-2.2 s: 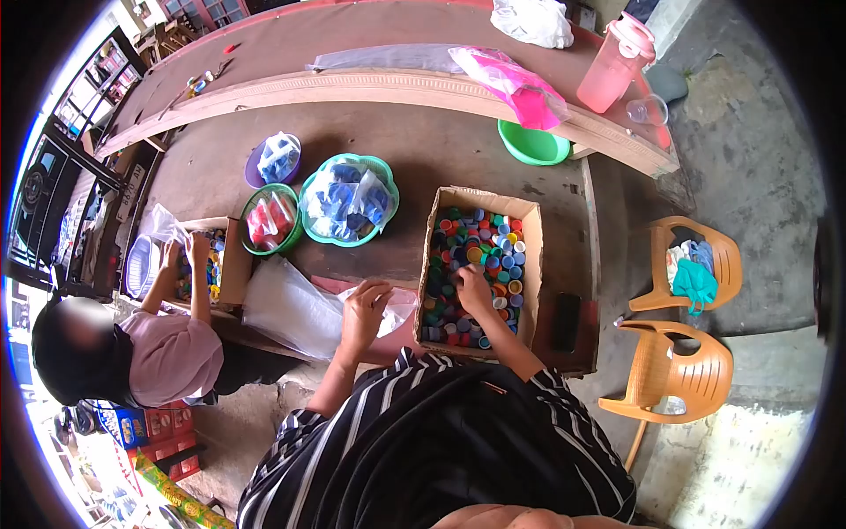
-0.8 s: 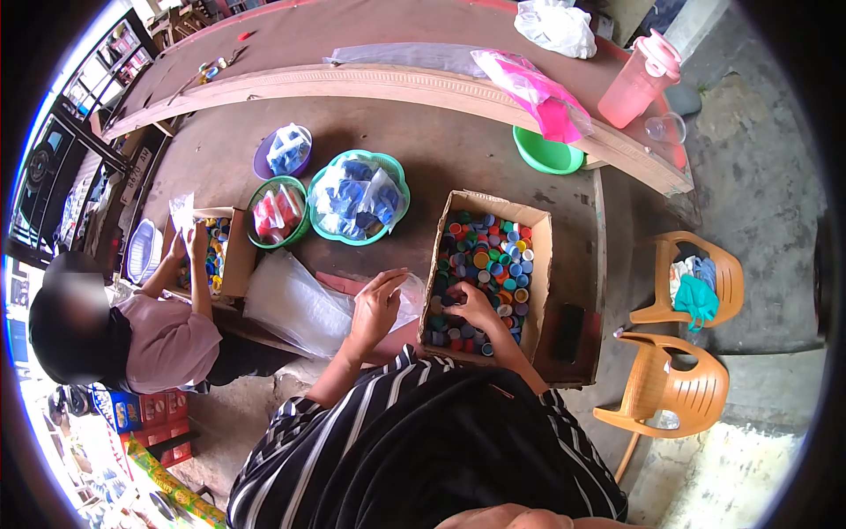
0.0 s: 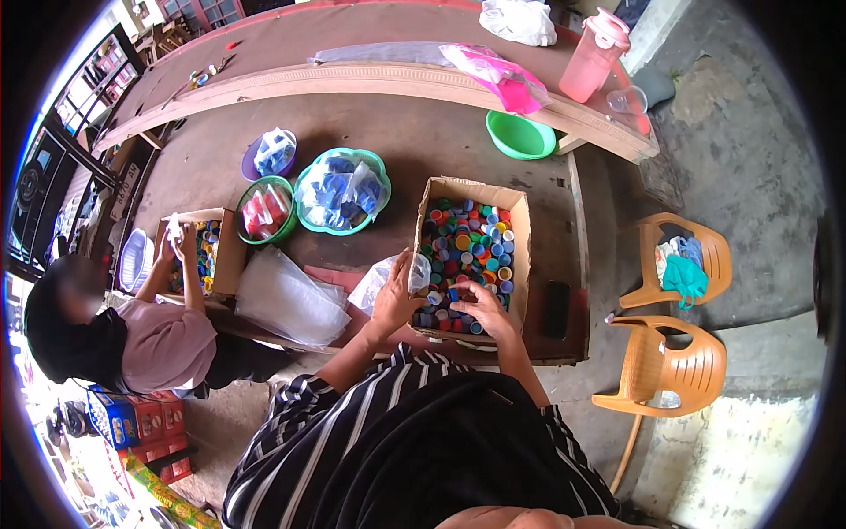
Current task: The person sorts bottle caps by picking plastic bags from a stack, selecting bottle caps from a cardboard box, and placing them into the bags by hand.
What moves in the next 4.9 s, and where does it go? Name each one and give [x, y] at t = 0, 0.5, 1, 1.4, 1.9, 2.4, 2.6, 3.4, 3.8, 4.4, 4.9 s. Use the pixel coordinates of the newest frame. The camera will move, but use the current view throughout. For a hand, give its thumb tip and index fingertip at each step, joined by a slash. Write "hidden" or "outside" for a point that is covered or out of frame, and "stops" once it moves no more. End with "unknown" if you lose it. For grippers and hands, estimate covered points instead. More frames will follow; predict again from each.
clear plastic bag: [393, 278] [392, 275] [397, 271] [375, 252] [391, 257] [370, 260] [375, 266] [402, 266] [391, 259] [401, 245] [388, 260]
blue bottle cap: [453, 295] [417, 279] [394, 266] [375, 253] [386, 263] hidden hidden hidden hidden hidden hidden
left hand: [429, 303]/[411, 255] [404, 291]/[412, 260] [379, 279]/[391, 243] [364, 271]/[379, 234] [381, 272]/[396, 238] [351, 278]/[368, 237] [358, 279]/[373, 241] [391, 280]/[406, 246] [375, 272]/[392, 239] [387, 256]/[402, 229] [375, 272]/[389, 240]
right hand: [450, 306]/[450, 289] [422, 284]/[430, 260] [435, 232]/[441, 225] [456, 294]/[454, 289] [428, 259]/[427, 244] [466, 291]/[462, 289] [468, 293]/[462, 289] [418, 275]/[418, 256] [442, 237]/[441, 229] [446, 239]/[445, 232] [439, 214]/[434, 203]

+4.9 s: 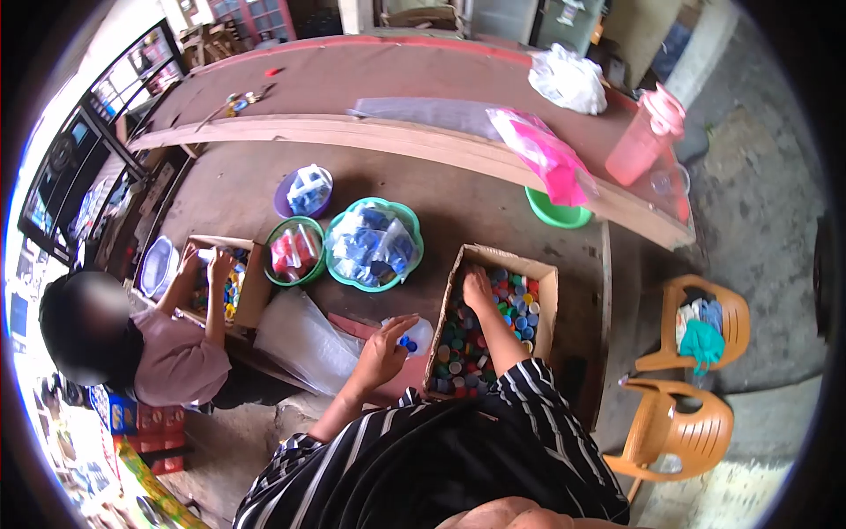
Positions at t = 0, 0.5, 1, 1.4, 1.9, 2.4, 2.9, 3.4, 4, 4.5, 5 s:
clear plastic bag: [414, 337] [397, 354] [397, 348] [367, 362] [369, 338] [395, 336] [401, 355] [419, 362] [411, 355] [384, 331] [403, 315]
blue bottle cap: hidden hidden hidden hidden [475, 308] [480, 352] [482, 360] [491, 354] hidden hidden hidden
left hand: [399, 347]/[416, 318] [383, 362]/[396, 331] [385, 356]/[398, 324] [356, 370]/[368, 340] [358, 347]/[375, 319] [382, 344]/[405, 322] [387, 362]/[407, 335] [405, 370]/[423, 341] [394, 365]/[411, 333] [368, 337]/[379, 305] [390, 324]/[403, 297]
right hand: [468, 280]/[464, 268] [471, 295]/[473, 283] [456, 295]/[455, 285] [464, 298]/[466, 291] [469, 314]/[478, 308] [463, 354]/[488, 342] [468, 371]/[479, 349] [476, 364]/[494, 345] [455, 318]/[460, 305] [463, 299]/[460, 295] [468, 313]/[470, 305]

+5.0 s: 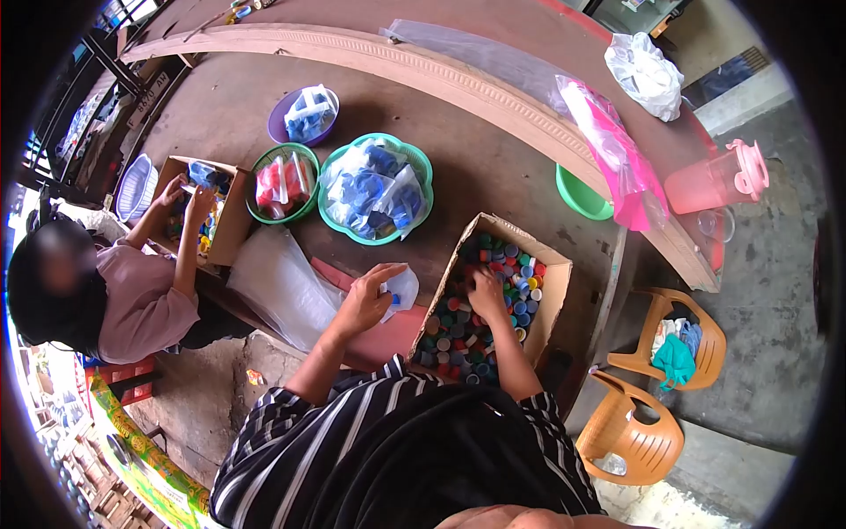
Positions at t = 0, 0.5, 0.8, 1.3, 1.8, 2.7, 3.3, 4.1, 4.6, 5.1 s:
clear plastic bag: [400, 290] [399, 295] [393, 311] [416, 336] [408, 338] [488, 392] [445, 382] [376, 318] [373, 330] [382, 311]
left hand: [384, 297]/[404, 267] [386, 303]/[404, 273] [379, 318]/[397, 288] [404, 339]/[427, 309] [395, 341]/[415, 307] [448, 392]/[466, 326] [435, 399]/[439, 377] [356, 366]/[365, 344] [357, 345]/[371, 298] [351, 307]/[350, 268]
right hand: [467, 285]/[470, 276] [474, 258]/[477, 246] [478, 263]/[481, 251] [446, 338]/[461, 306] [408, 358]/[449, 307] [504, 396]/[495, 380] [499, 368]/[495, 344] [382, 353]/[407, 304] [379, 350]/[391, 334] [372, 334]/[387, 318]

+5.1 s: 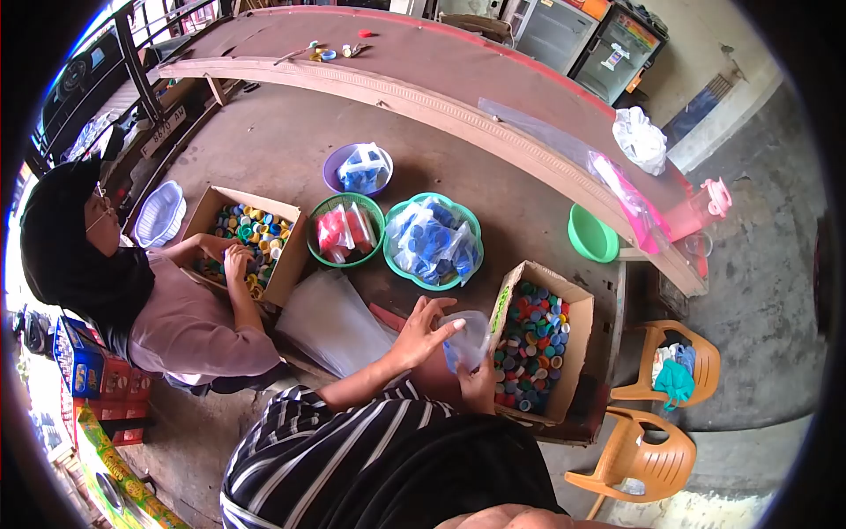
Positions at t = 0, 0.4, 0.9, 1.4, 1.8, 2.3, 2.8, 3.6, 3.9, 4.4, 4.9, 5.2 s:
clear plastic bag: [465, 341] [459, 371] [468, 387] [451, 385] [451, 361] [474, 362] [484, 376] [482, 371] [502, 371] [517, 376] [495, 368] [496, 361]
left hand: [462, 329]/[451, 300] [461, 360]/[464, 334] [457, 387]/[458, 386] [433, 382]/[453, 364] [432, 358]/[449, 334] [456, 362]/[473, 338] [467, 383]/[483, 359] [469, 381]/[482, 357] [486, 371]/[502, 349] [501, 374]/[518, 354] [472, 370]/[490, 348] [473, 364]/[491, 341]
right hand: [457, 362]/[469, 347] [452, 394]/[468, 360] [485, 389]/[496, 370] [460, 392]/[472, 368] [476, 375]/[494, 346] [518, 374]/[520, 367] [523, 370]/[525, 354] [507, 381]/[508, 370] [518, 371]/[523, 368] [536, 374]/[541, 361] [509, 375]/[512, 366] [506, 374]/[509, 363]

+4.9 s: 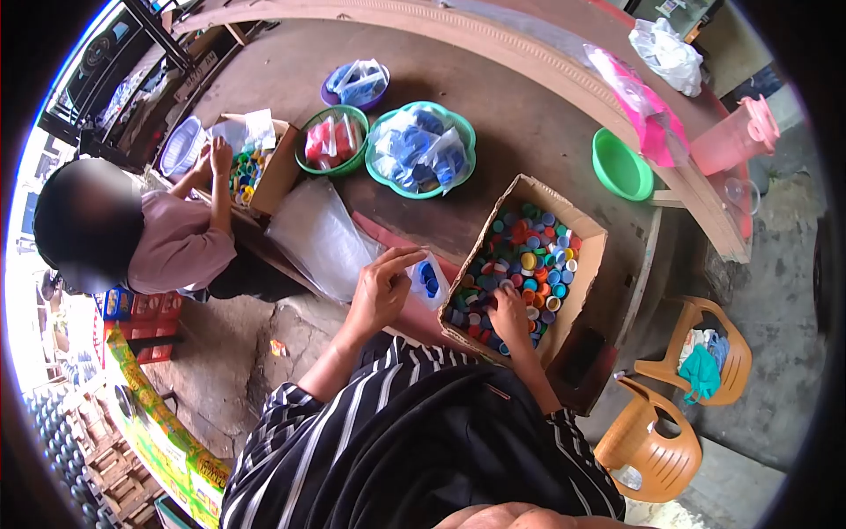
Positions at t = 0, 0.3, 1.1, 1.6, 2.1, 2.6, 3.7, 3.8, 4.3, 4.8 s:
clear plastic bag: [428, 280] [433, 272] [424, 285] [442, 299] [441, 298] [429, 292] [469, 284] [457, 279] [454, 291] [454, 289]
blue bottle cap: hidden hidden [495, 297] [514, 295] hidden hidden hidden hidden hidden hidden
blue bottle cap: hidden hidden hidden hidden hidden hidden hidden [519, 268] [525, 302] [489, 286]
left hand: [399, 277]/[423, 254] [404, 271]/[429, 247] [403, 275]/[430, 252] [428, 288]/[453, 270] [425, 289]/[452, 267] [415, 295]/[422, 279] [473, 304]/[481, 280] [487, 323]/[497, 305] [477, 334]/[485, 322] [448, 306]/[450, 302]
right hand: [490, 306]/[494, 296] [488, 305]/[493, 292] [486, 302]/[499, 288] [498, 301]/[514, 288] [490, 272]/[502, 252] [484, 295]/[487, 271] [515, 261]/[516, 250] [527, 273]/[521, 266] [519, 311]/[528, 298] [487, 293]/[492, 279]

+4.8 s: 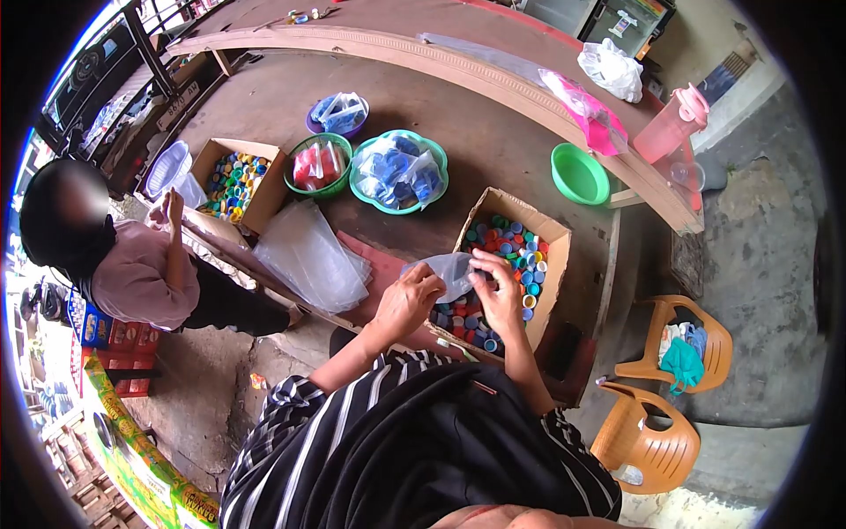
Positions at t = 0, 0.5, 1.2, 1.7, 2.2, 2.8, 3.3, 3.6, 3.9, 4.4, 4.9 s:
clear plastic bag: [443, 276] [428, 267] [438, 264] [432, 267] [430, 272] [414, 273] [416, 271] [411, 271] [406, 273] [429, 283] [413, 274]
left hand: [439, 294]/[440, 289] [416, 286]/[414, 277] [422, 285]/[422, 276] [416, 288]/[416, 278] [414, 293]/[415, 285] [396, 294]/[395, 285] [398, 287]/[394, 284] [401, 284]/[394, 279] [392, 291]/[396, 270] [417, 285]/[431, 257] [392, 283]/[405, 256]
right hand: [473, 276]/[475, 263] [451, 322]/[448, 301] [477, 292]/[481, 281] [481, 284]/[484, 274] [475, 276]/[479, 274] [454, 280]/[455, 279] [455, 300]/[451, 287] [452, 303]/[443, 291] [461, 289]/[462, 285] [456, 265]/[454, 250] [493, 284]/[518, 260]

